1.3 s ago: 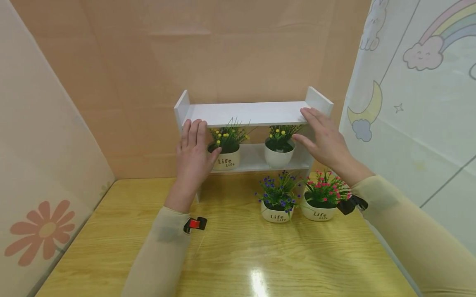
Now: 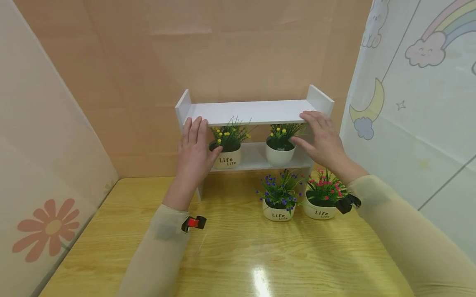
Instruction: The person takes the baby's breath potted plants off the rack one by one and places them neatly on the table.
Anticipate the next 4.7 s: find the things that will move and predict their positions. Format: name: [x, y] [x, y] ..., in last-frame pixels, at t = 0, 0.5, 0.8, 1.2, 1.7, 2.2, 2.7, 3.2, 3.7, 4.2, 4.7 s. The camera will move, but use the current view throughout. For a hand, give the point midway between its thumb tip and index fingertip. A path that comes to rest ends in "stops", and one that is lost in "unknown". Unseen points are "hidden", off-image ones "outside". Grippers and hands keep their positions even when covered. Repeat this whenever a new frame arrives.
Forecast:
left hand: [215, 134] [216, 136] [217, 140] [216, 147] [218, 151] [219, 151] [221, 148] [221, 146] [223, 146] stops

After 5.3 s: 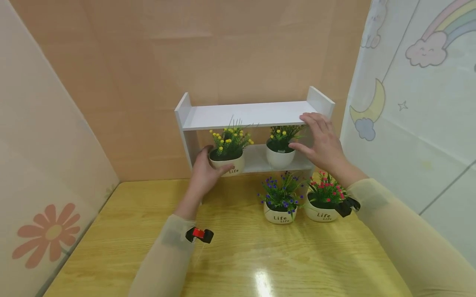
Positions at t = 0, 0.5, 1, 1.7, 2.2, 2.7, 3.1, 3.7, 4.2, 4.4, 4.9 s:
yellow flowers in oval cream Life pot: [227, 155] [227, 160] [226, 166] [230, 175] [232, 183] [233, 188] [234, 192] [238, 199] [238, 203] stops
left hand: [226, 155] [225, 160] [224, 167] [227, 178] [228, 185] [230, 191] [231, 195] [236, 202] [235, 207] stops

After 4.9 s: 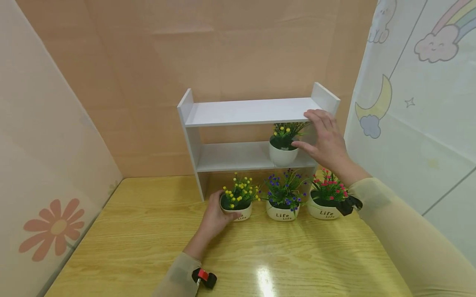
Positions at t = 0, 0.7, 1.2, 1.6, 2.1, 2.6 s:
left hand: [235, 205] [236, 206] [234, 204] [231, 197] [233, 187] unknown

